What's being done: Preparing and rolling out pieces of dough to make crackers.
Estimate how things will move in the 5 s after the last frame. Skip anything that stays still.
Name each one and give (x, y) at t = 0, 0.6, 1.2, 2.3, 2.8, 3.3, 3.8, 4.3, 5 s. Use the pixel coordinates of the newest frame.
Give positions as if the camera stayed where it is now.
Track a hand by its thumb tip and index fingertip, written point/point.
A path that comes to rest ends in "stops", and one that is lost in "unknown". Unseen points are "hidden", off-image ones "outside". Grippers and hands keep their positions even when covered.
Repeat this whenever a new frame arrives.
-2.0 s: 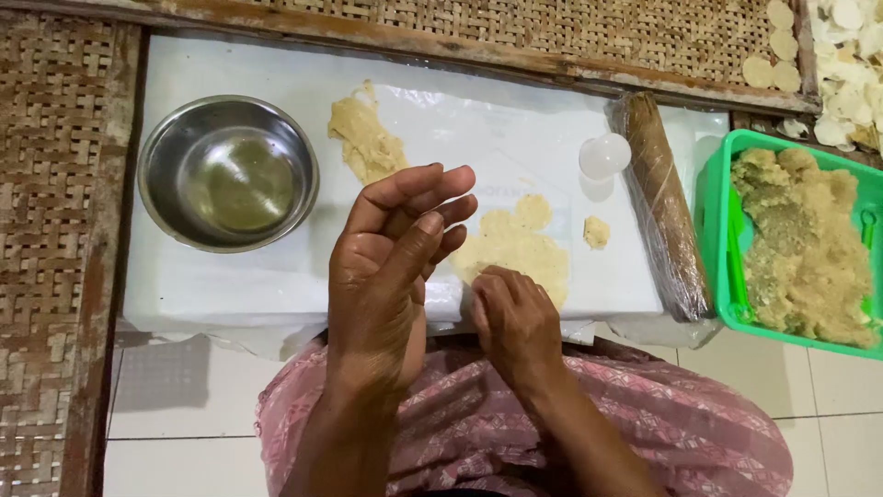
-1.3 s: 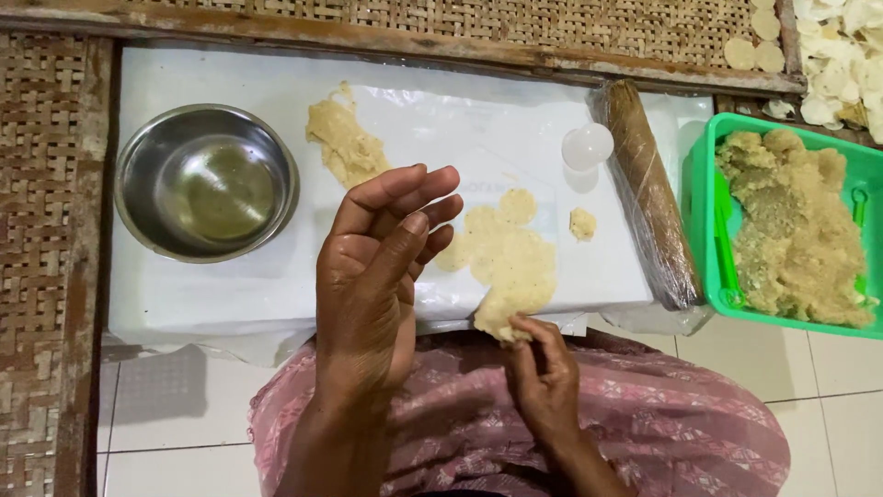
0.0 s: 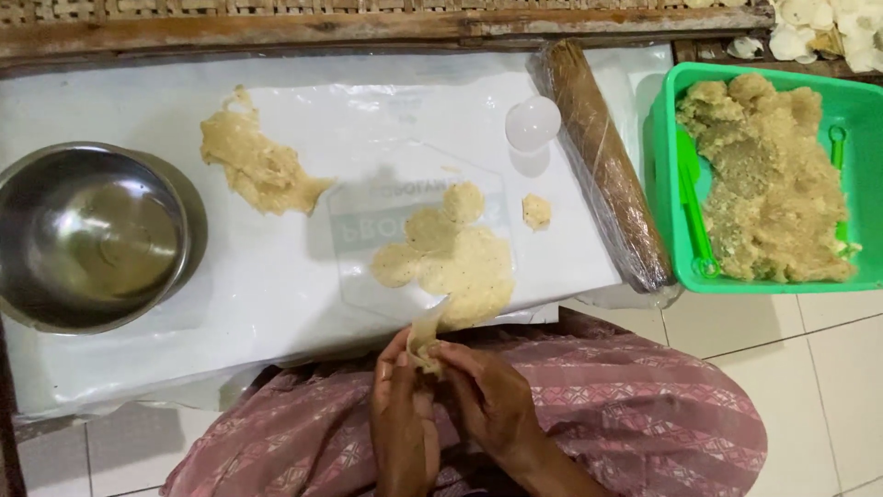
small translucent white plastic cup: (533, 121) (533, 121) (533, 121) (533, 121) (509, 149) (477, 278) (473, 275) (472, 274) (479, 269)
ragged strip of dough trimmings: (426, 345) (417, 330) (412, 319) (431, 317) (433, 314) stops
left hand: (407, 360)/(414, 332) (393, 343)/(399, 316) (382, 339)/(395, 318) (412, 336)/(401, 330) (418, 335)/(404, 327) (422, 333)/(409, 326) (424, 331)/(410, 325) (425, 335)/(408, 327) (427, 339)/(414, 328)
right hand: (447, 374)/(441, 352) (473, 365)/(425, 346) (468, 284)/(455, 261) (516, 158)/(501, 108) (515, 177)/(500, 131) (494, 304)/(463, 256) (486, 301)/(458, 256) (485, 307)/(454, 256) (464, 299)/(482, 246)

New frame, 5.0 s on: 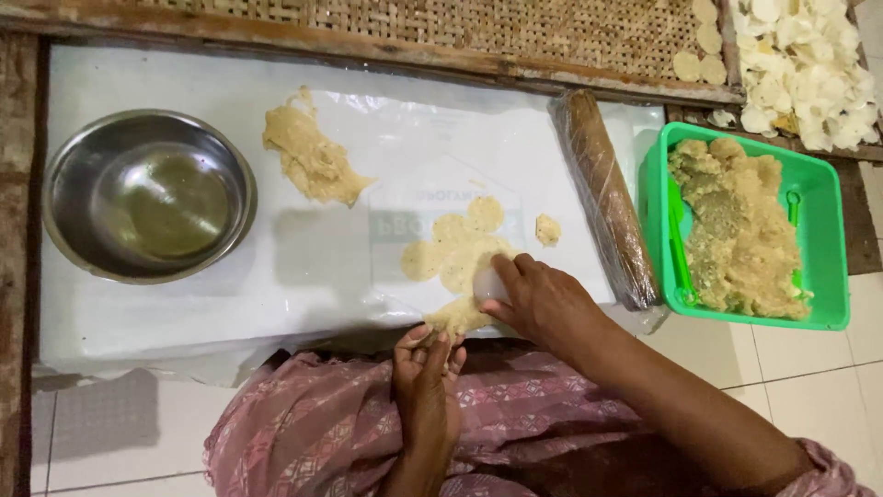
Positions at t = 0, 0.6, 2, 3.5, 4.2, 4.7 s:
small translucent white plastic cup: (490, 283) (549, 175) stops
ragged strip of dough trimmings: (453, 318) (450, 314) (575, 338) (577, 217) stops
left hand: (441, 340)/(427, 330) (446, 340)/(431, 333) (556, 338)/(590, 335) (225, 125)/(246, 76) (230, 137)/(263, 93) (239, 142)/(273, 97)
right hand: (482, 305)/(501, 259) (551, 202)/(545, 138) (580, 397)/(591, 333) (550, 208)/(558, 206) (482, 242)/(470, 225) (476, 239)/(470, 230)

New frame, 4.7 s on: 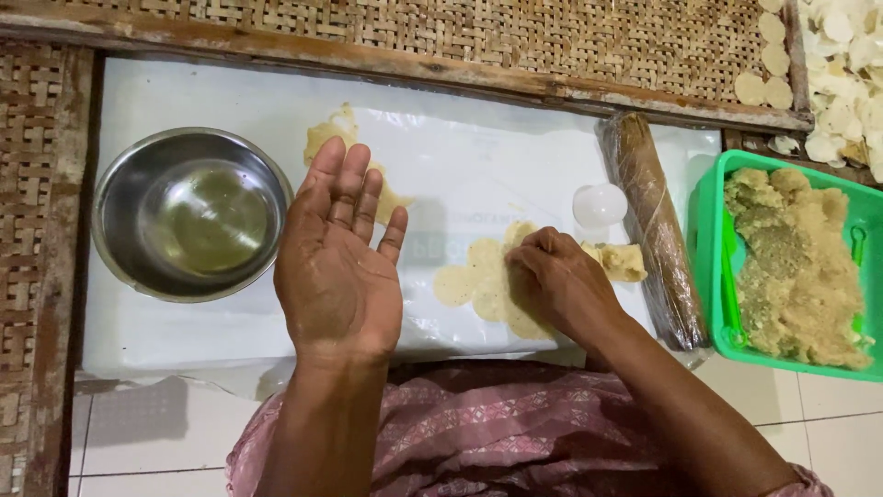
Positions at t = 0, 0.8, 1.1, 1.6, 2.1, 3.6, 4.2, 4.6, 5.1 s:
left hand: (310, 189)/(338, 142) (328, 186)/(350, 141) (322, 184)/(349, 141) (332, 181)/(353, 138) (357, 183)/(372, 136) (427, 189)/(434, 145) (428, 184)/(435, 142) stops
right hand: (518, 273)/(512, 264) (513, 262)/(503, 243) (500, 300)/(491, 270) (520, 287)/(510, 269) (539, 271)/(539, 261) (565, 302)/(556, 284) (558, 320)/(563, 315) (555, 324)/(549, 306) (579, 330)/(569, 323)

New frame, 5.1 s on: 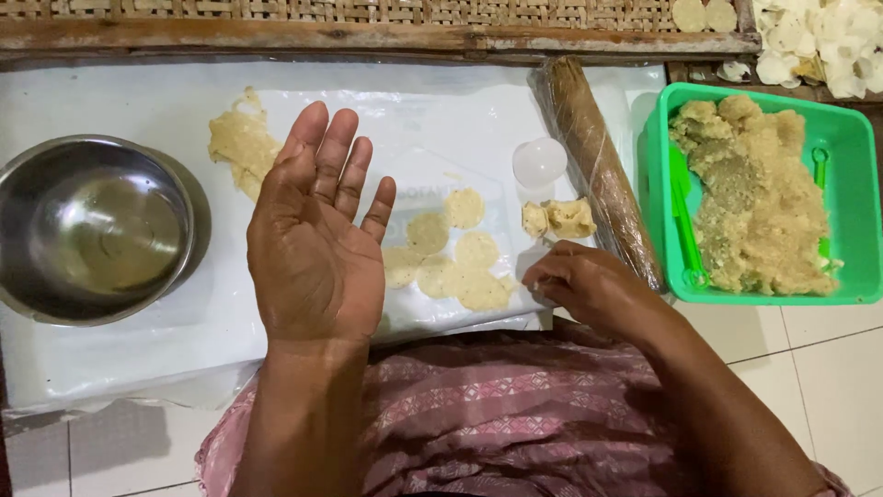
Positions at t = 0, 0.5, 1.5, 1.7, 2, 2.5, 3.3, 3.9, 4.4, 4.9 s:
left hand: (299, 163)/(320, 107) (308, 161)/(323, 101) (307, 161)/(323, 99) (303, 157)/(319, 94) (293, 165)/(313, 98) (274, 169)/(297, 99) (294, 143)/(305, 86) (282, 146)/(294, 90) (262, 165)/(274, 115) (233, 132)/(243, 76)
right hand: (540, 290)/(531, 284) (515, 297)/(503, 266) (510, 292)/(523, 283) (547, 270)/(543, 263) (601, 219)/(593, 201) (601, 219)/(582, 199) (594, 214)/(596, 202) (609, 205)/(604, 208) (590, 222)/(596, 214) (505, 192)/(473, 171)

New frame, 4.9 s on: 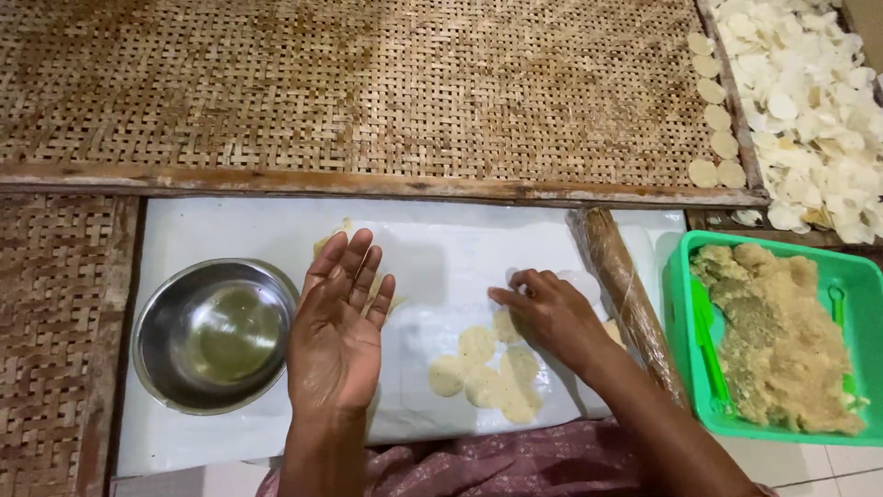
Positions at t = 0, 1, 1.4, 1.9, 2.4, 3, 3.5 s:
thin round dough disc: (506, 324) (506, 324) (506, 324) (506, 324) (506, 324) (491, 316) (507, 310)
left hand: (339, 279)/(341, 237) (369, 273)/(370, 235) (368, 276)/(369, 232) (373, 270)/(374, 228) (367, 271)/(369, 232) (360, 264)/(363, 224) (358, 266)/(363, 223)
right hand: (519, 308)/(493, 292) (542, 333)/(530, 332) (506, 349)/(510, 334) (516, 323)/(513, 315) (513, 332)/(511, 333) (499, 330)/(502, 324) (527, 307)/(514, 308)

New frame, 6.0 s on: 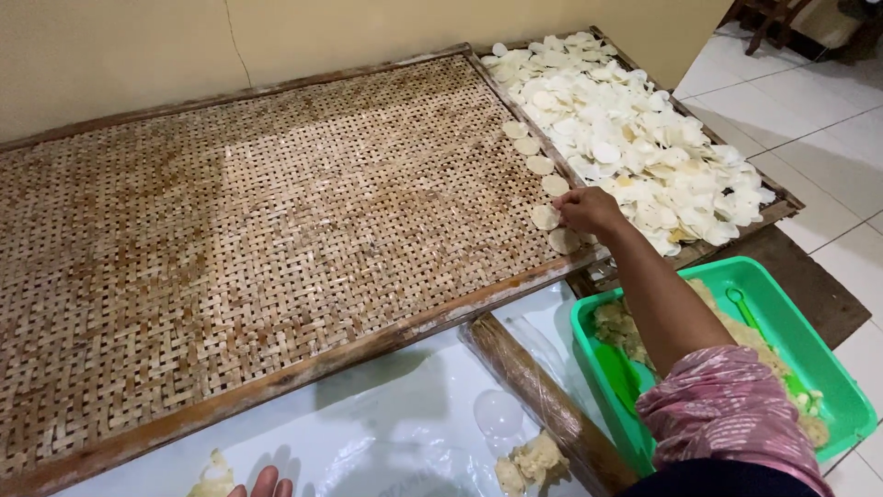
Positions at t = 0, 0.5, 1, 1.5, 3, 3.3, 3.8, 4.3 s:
thin round dough disc: (545, 217) (544, 217) (527, 209) stops
right hand: (561, 213)/(555, 209) (563, 218)/(553, 211) (581, 212)/(573, 203) (559, 319)/(550, 302) outside outside outside outside

